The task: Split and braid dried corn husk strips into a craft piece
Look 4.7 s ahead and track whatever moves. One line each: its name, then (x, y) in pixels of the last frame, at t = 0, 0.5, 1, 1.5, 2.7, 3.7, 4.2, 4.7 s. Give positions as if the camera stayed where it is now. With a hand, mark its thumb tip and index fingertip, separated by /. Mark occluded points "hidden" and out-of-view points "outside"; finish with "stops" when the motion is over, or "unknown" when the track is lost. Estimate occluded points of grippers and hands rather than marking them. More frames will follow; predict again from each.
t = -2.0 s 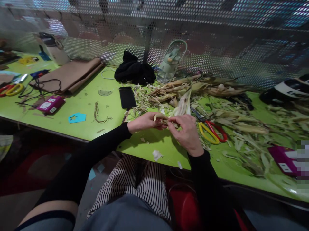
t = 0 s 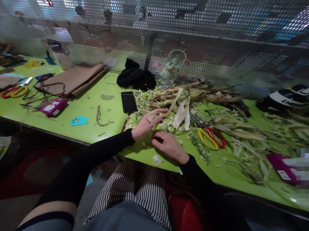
braided corn husk strips: (163, 120) (169, 120) (170, 122) (169, 125) stops
left hand: (164, 116)/(168, 112) (166, 118)/(168, 115) (166, 123)/(169, 121) (169, 130)/(166, 130) (169, 129)/(167, 130) (165, 125)/(161, 127) (172, 126)/(169, 122) (173, 128)/(168, 126)
right hand: (153, 138)/(153, 142) (174, 118)/(174, 119) (172, 120)/(172, 120) (169, 123)/(170, 125) (171, 123)/(170, 124) (165, 126)/(167, 126) (169, 125)/(174, 121) (170, 123)/(176, 118)

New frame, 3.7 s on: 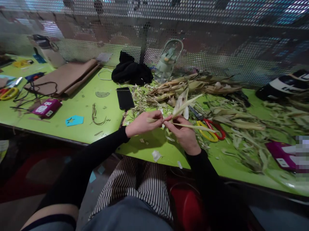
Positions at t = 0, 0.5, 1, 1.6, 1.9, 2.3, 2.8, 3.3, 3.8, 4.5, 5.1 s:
left hand: (164, 120)/(159, 122) (170, 120)/(167, 116) (171, 122)/(167, 121) (165, 118)/(165, 115) (170, 123)/(167, 119) (170, 119)/(163, 120) (171, 123)/(167, 121) (169, 130)/(167, 130) (172, 121)/(169, 121) (163, 123)/(162, 121) (166, 119)/(168, 116)
right hand: (164, 121)/(165, 121) (167, 119)/(172, 115) (168, 117)/(174, 111) (169, 116)/(172, 117) (170, 116)/(171, 116) (172, 115)/(172, 121) (170, 116)/(171, 119) (171, 116)/(173, 119) (173, 114)/(172, 115) (169, 116)/(171, 129) (175, 114)/(173, 122)

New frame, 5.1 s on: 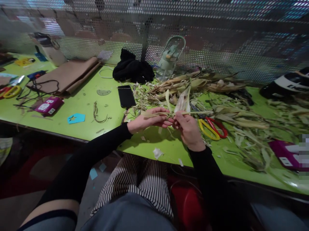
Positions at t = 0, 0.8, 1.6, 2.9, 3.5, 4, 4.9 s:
braided corn husk strips: (171, 116) (166, 116) (167, 114) (164, 116) (167, 118) (164, 115) (165, 118)
left hand: (167, 117)/(169, 114) (166, 116)/(165, 116) (167, 116)/(168, 116) (167, 110)/(166, 113) (168, 122)/(166, 122) (164, 114)/(164, 120) (165, 119)/(163, 122)
right hand: (176, 112)/(174, 120) (165, 118)/(167, 121) (171, 118)/(169, 121) (163, 120)/(161, 120) (169, 114)/(170, 118) (171, 111)/(168, 117) (167, 117)/(171, 122)

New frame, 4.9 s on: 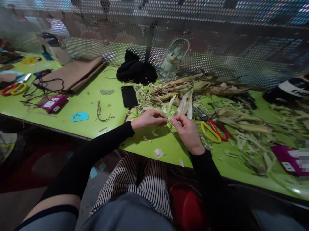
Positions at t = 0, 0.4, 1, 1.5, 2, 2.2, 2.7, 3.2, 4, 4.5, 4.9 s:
braided corn husk strips: (168, 119) (168, 117) (167, 117) (163, 114) (162, 114) (162, 114) (166, 118) stops
left hand: (167, 120)/(166, 122) (167, 113)/(163, 120) (168, 115)/(165, 121) (165, 110)/(165, 112) (165, 113)/(164, 113) (161, 113)/(164, 112) (164, 120)/(166, 120) (168, 118)/(165, 118) (167, 126)/(166, 124) (171, 118)/(167, 118) (168, 115)/(167, 117)
right hand: (170, 118)/(173, 124) (169, 116)/(169, 121) (167, 118)/(168, 119) (158, 122)/(162, 125) (157, 124)/(159, 131) (160, 122)/(159, 126) (169, 116)/(169, 120) (168, 117)/(170, 120) (169, 119)/(166, 116) (168, 118)/(169, 114) (168, 118)/(167, 115)

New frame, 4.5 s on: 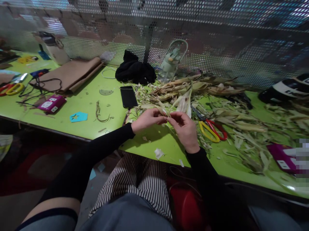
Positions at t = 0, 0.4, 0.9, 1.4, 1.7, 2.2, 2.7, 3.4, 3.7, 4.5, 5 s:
braided corn husk strips: (168, 117) (167, 117) (166, 119) (163, 117) (167, 116) (168, 118) (165, 123) (166, 118) stops
left hand: (170, 118)/(166, 118) (167, 115)/(166, 117) (169, 125)/(164, 124) (168, 120)/(165, 125) (169, 120)/(164, 126) (167, 123)/(166, 128) (168, 126)/(165, 131) (164, 120)/(165, 123) (164, 122)/(166, 125) (164, 122)/(167, 120) (166, 124)/(168, 124)
right hand: (167, 118)/(169, 114) (168, 119)/(166, 115) (165, 118)/(173, 115) (167, 119)/(164, 118) (168, 119)/(165, 118) (170, 117)/(170, 118) (174, 117)/(169, 109) (168, 119)/(168, 122) (168, 120)/(166, 120) (169, 121)/(169, 122) (168, 122)/(168, 124)

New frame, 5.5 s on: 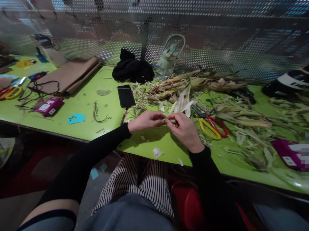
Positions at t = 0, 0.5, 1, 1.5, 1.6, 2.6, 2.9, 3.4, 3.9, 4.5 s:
braided corn husk strips: (166, 119) (165, 117) (166, 117) (166, 116) (168, 115) (169, 113) (163, 110) (167, 113) (165, 116) (169, 112)
left hand: (165, 122)/(167, 122) (161, 122)/(168, 120) (162, 121)/(166, 122) (167, 121)/(167, 122) (168, 119)/(167, 121) (167, 115)/(170, 110) (164, 113)/(166, 106) (166, 109)/(172, 113) (169, 112)/(169, 118) (170, 110)/(168, 119)
right hand: (167, 120)/(167, 122) (167, 119)/(166, 119) (166, 120)/(164, 121) (168, 118)/(167, 117) (169, 117)/(168, 115) (162, 117)/(162, 125) (156, 125)/(157, 132) (171, 111)/(166, 116) (173, 110)/(165, 113) (172, 109)/(167, 112)

